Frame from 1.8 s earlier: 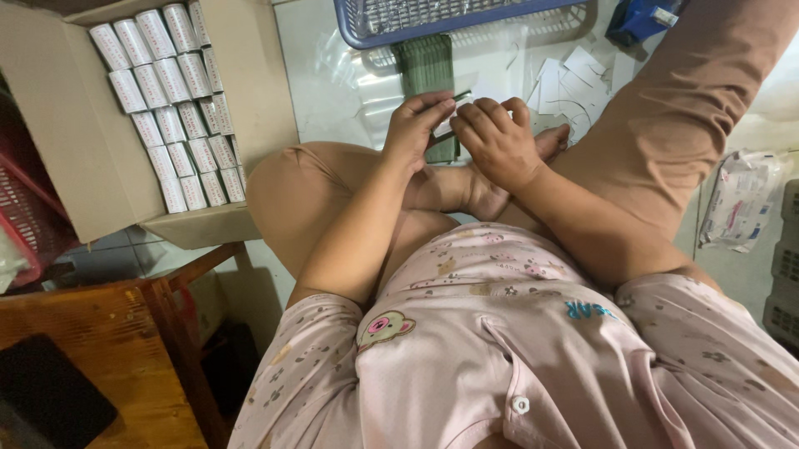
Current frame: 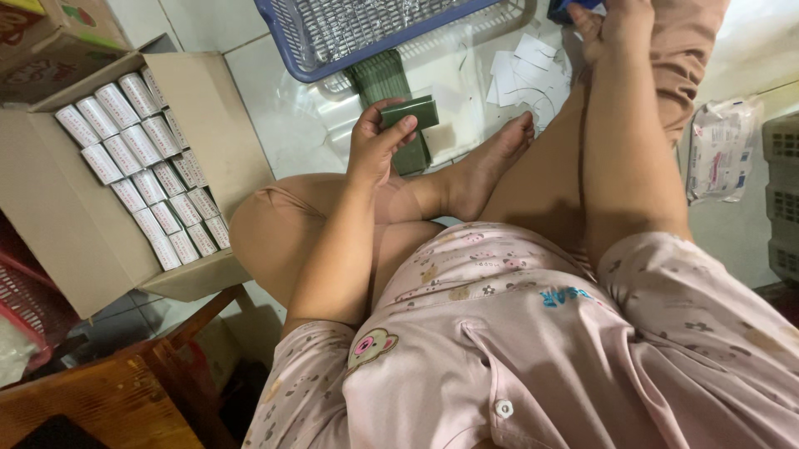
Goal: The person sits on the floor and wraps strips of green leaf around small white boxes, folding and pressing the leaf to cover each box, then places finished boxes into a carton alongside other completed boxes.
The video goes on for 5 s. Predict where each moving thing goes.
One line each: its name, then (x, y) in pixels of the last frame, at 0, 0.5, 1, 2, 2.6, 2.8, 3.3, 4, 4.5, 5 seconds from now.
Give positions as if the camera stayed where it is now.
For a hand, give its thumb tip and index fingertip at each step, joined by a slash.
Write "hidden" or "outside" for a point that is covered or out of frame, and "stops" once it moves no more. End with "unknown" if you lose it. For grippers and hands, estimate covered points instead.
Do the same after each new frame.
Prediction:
green leaf packet with white label: (409, 114) (410, 106) (420, 105) (430, 99) (448, 110) (450, 111) (411, 101) (164, 151) (142, 160) (142, 163)
left hand: (409, 120)/(402, 102) (409, 109)/(400, 97) (429, 107)/(414, 90) (433, 111)/(417, 86) (449, 133)/(440, 108) (450, 141)/(437, 96) (424, 123)/(406, 78) (177, 140)/(143, 138) (155, 150)/(125, 145) (145, 150)/(107, 148)

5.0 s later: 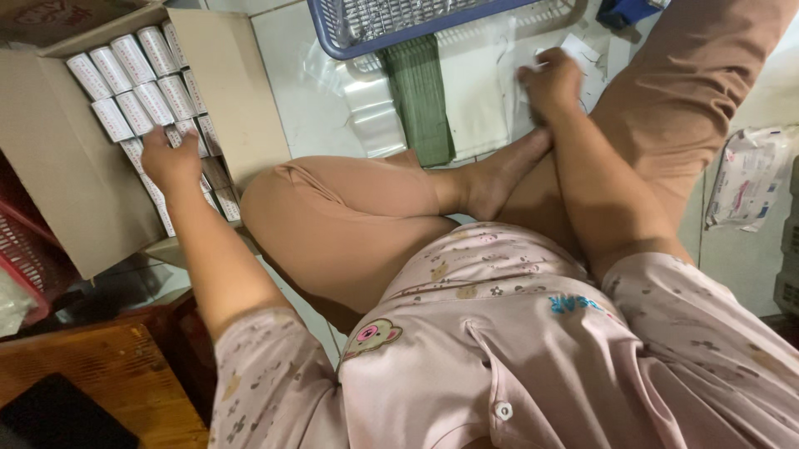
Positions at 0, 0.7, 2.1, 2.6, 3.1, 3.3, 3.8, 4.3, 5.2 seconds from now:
pale sticky rice ball: hidden hidden hidden hidden hidden outside (455, 88) (450, 97) (451, 83)
translucent plastic sheet: hidden hidden hidden hidden hidden outside (454, 61) (456, 64) (460, 78)
left hand: (191, 121)/(153, 116) (469, 105)/(447, 98) (454, 93)/(427, 25) (450, 91)/(425, 24) (449, 83)/(421, 22) (414, 36)/(394, 16) (415, 62)/(448, 44) (420, 66)/(448, 42) (430, 97)/(443, 43)
right hand: (518, 70)/(540, 57) (511, 64)/(509, 62) unknown

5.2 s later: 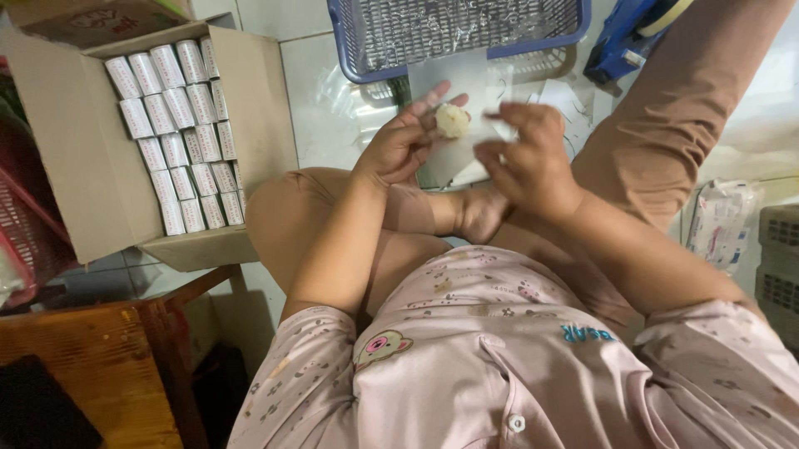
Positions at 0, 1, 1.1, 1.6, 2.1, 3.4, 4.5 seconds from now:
pale sticky rice ball: (452, 121) (458, 150) (456, 149) (451, 150) (479, 139) (472, 114) (452, 143)
translucent plastic sheet: (459, 117) (451, 138) (449, 140) (445, 147) (480, 143) (470, 112) (453, 148)
green leaf wrapper: hidden hidden hidden hidden hidden (440, 113) (450, 149)
left hand: (432, 131)/(447, 87) (458, 143)/(454, 131) (454, 137)/(451, 128) (437, 138)/(447, 132) (427, 128)/(396, 111) (439, 133)/(434, 96) (442, 122)/(452, 119)
right hand: (485, 157)/(483, 148) (457, 121)/(458, 103) (455, 121)/(458, 114) (464, 170)/(457, 146) (483, 142)/(484, 135) (483, 118)/(473, 109) (484, 136)/(454, 120)

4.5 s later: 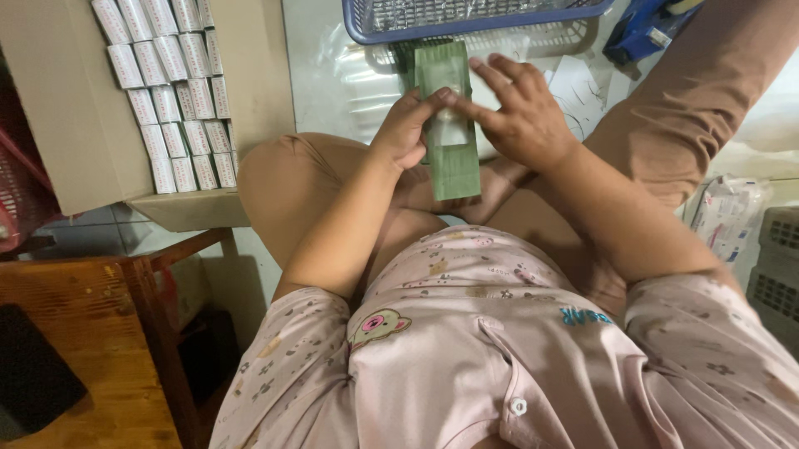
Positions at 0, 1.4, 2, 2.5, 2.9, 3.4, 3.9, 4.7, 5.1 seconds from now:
green leaf wrapper: (448, 122) (468, 124) (453, 120) (451, 117) (468, 105) (495, 105) (473, 107) (460, 111) (459, 107)
clear plastic film: hidden hidden hidden hidden hidden (377, 93) (377, 104) (450, 111) (454, 108)
left hand: (442, 93)/(453, 92) (467, 119)/(474, 115) (452, 111)/(463, 103) (436, 101)/(455, 92) (453, 121)/(453, 89) (367, 64)/(347, 28) (373, 77)/(371, 83) (452, 112)/(445, 90) (455, 111)/(450, 94)
right hand: (484, 111)/(453, 91) (481, 122)/(477, 108) (469, 113)/(460, 101) (467, 136)/(467, 102) (475, 116)/(475, 98) (500, 109)/(503, 99) (481, 111)/(478, 103) (471, 114)/(467, 107) (473, 114)/(467, 105)

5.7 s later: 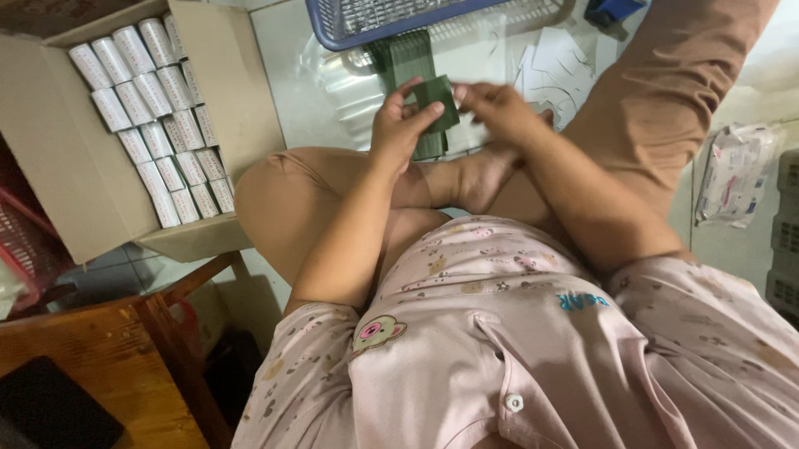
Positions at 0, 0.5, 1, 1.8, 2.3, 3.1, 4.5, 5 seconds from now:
green leaf wrapper: (437, 104) (428, 104) (436, 90) (444, 87) (444, 84) (440, 84) (446, 99) (447, 111)
white label with red print: hidden hidden (486, 69) (448, 88) (444, 86) (441, 86) (443, 108) (450, 113)
left hand: (437, 106)/(424, 80) (432, 105)/(414, 79) (434, 95)/(417, 67) (445, 95)/(419, 52) (442, 90)/(415, 51) (440, 92)/(413, 51) (442, 95)/(438, 84) (439, 103)/(443, 94)
right hand: (467, 90)/(465, 86) (537, 37)/(556, 33) (491, 63)/(493, 63) (458, 85)/(467, 79) (456, 88)/(463, 85) (455, 90)/(461, 79) (453, 100)/(455, 85) (456, 123)/(469, 88)

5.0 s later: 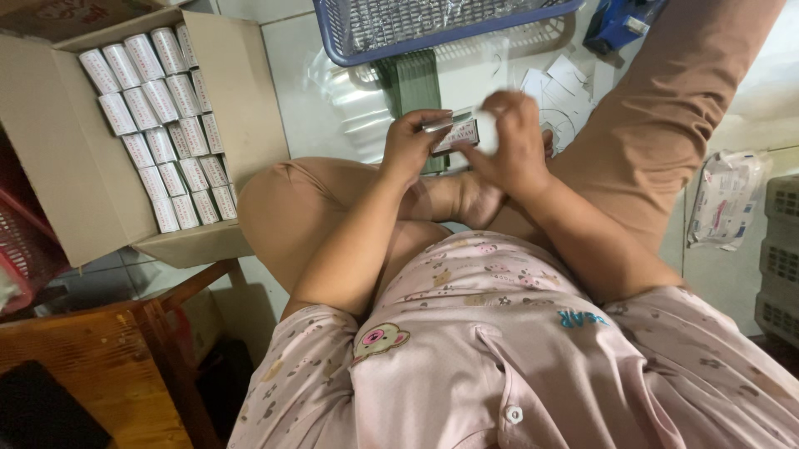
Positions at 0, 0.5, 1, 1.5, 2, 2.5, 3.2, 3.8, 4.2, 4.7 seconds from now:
green leaf wrapper: (453, 133) (450, 131) (441, 123) (437, 118) (428, 115) (422, 105) (444, 107) stops
white label with red print: (456, 135) hidden hidden hidden hidden hidden hidden hidden hidden (449, 85)
left hand: (445, 125)/(448, 116) (438, 116)/(451, 114) (456, 130)/(447, 116) (438, 124)/(431, 107) (429, 122)/(423, 105) (424, 109)/(418, 98) (445, 119)/(437, 98) (446, 115)/(439, 97) (448, 121)/(440, 96) (441, 120)/(437, 101)
right hand: (463, 146)/(478, 113) (466, 144)/(456, 113) (457, 145)/(457, 101) (627, 13)/(658, 9) (631, 2)/(633, 8) (538, 47)/(559, 30) (459, 110)/(476, 54) (461, 110)/(514, 53) (461, 111)/(506, 45) (477, 105)/(478, 76)

